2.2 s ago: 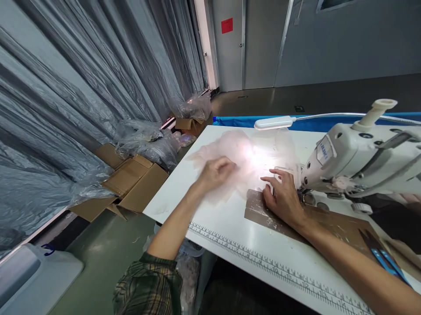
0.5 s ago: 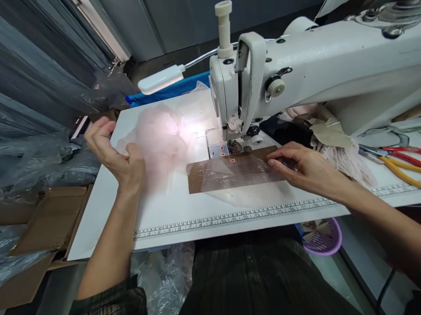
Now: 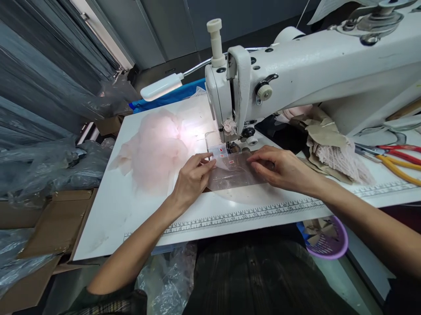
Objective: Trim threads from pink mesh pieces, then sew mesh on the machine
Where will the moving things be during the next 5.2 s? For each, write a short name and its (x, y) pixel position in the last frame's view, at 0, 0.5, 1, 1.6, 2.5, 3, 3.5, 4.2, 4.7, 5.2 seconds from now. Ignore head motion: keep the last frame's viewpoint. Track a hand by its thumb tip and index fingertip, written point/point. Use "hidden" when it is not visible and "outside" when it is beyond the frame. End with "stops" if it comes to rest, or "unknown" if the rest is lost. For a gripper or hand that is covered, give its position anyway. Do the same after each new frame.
sheer pink mesh piece: (234, 178) (225, 191) (204, 199) (220, 177) (221, 176) (222, 176) (224, 176) (204, 188) (201, 188) (199, 187)
pile of pink mesh pieces: (157, 151) (157, 151) (157, 151) (157, 151) (157, 151) (157, 151) (157, 151) (157, 151) (156, 144) (155, 138)
left hand: (213, 168)/(218, 164) (227, 226)/(230, 235) (191, 189)/(190, 166) (201, 139)/(207, 140) (196, 144)/(200, 128) (194, 132)/(202, 122) unknown
right hand: (254, 166)/(246, 167) (221, 173)/(218, 177) (227, 203)/(230, 206) (232, 161)/(234, 166) (232, 159)/(233, 166) (234, 160)/(235, 166) (235, 161)/(236, 166) (206, 213)/(199, 206) (205, 197)/(206, 201) (206, 196)/(203, 200)

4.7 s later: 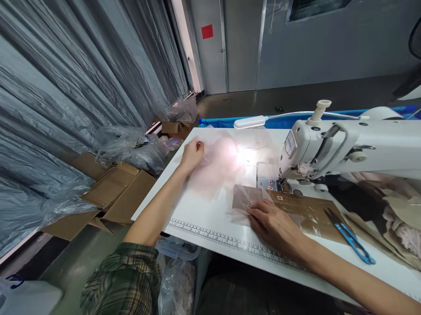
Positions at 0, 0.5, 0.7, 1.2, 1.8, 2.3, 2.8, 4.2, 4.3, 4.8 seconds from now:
sheer pink mesh piece: (247, 207) (245, 206) (238, 206) (223, 186) (228, 187) (267, 210) (267, 209) (286, 207) (287, 206) (270, 237)
right hand: (251, 217)/(248, 222) (250, 217)/(244, 219) (242, 205)/(238, 210) (215, 190)/(216, 187) (293, 222)/(281, 216) (290, 220)/(280, 210) (288, 213)/(283, 205) (308, 214)/(302, 203) (284, 232)/(282, 220) (301, 212)/(302, 231)

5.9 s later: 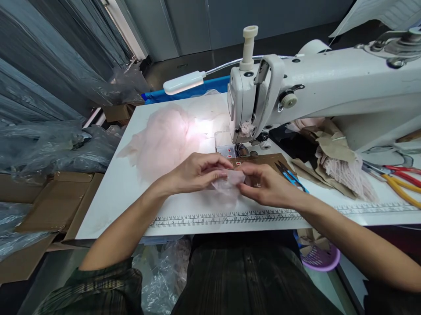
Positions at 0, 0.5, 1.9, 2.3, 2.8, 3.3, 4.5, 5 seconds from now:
sheer pink mesh piece: (227, 184) (225, 184) (218, 168) (224, 167) (222, 175) (224, 170) (226, 169) (222, 172)
left hand: (227, 174)/(231, 171) (221, 173)/(225, 168) (227, 145)/(222, 136) (211, 181)/(214, 178) (219, 196)/(225, 192) (222, 187)/(225, 169) (229, 183)/(230, 183) (228, 191)/(224, 193)
right hand: (237, 186)/(237, 190) (234, 188)/(239, 182) (234, 183)/(230, 165) (235, 183)/(227, 166) (239, 182)/(229, 160) (238, 182)/(229, 167) (244, 171)/(233, 164) (242, 173)/(231, 163)

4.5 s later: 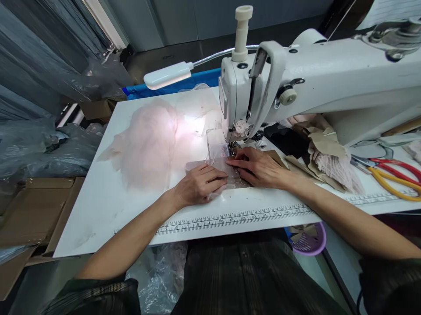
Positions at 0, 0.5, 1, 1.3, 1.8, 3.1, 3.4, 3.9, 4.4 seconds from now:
left hand: (224, 185)/(225, 185) (223, 193)/(219, 196) (218, 185)/(219, 189) (222, 187)/(222, 187) (225, 188)/(225, 190) (225, 189)/(227, 189) (223, 188)/(227, 188) (224, 190)/(228, 188) (225, 181)/(225, 167)
right hand: (239, 170)/(227, 163) (236, 172)/(224, 163) (242, 168)/(230, 162) (237, 169)/(226, 160) (241, 169)/(228, 162) (245, 173)/(230, 169) (245, 172)/(230, 167) (244, 180)/(229, 177) (244, 179)/(229, 177)

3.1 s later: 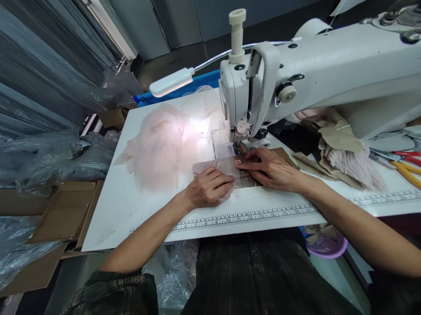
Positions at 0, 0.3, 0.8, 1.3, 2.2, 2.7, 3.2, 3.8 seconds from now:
left hand: (231, 189)/(233, 189) (229, 188)/(233, 187) (230, 189)/(234, 188) (231, 181)/(230, 167) (233, 174)/(231, 162) (233, 165)/(232, 153) stops

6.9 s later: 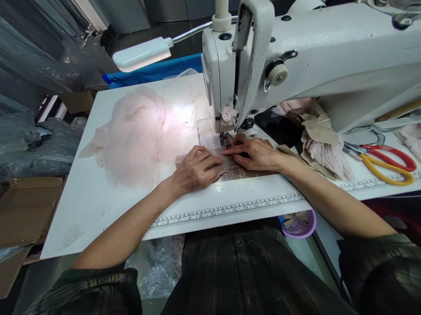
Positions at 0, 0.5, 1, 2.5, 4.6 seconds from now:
sheer pink mesh piece: (214, 156) (212, 153) (215, 156) (212, 149) (204, 141)
left hand: (220, 172)/(223, 172) (213, 158)/(216, 158) (221, 169)/(222, 170) (222, 176)/(221, 165) (218, 159)/(214, 141)
right hand: (234, 157)/(222, 153) (235, 165)/(218, 161) (238, 171)/(223, 172) (232, 160)/(222, 151) unknown

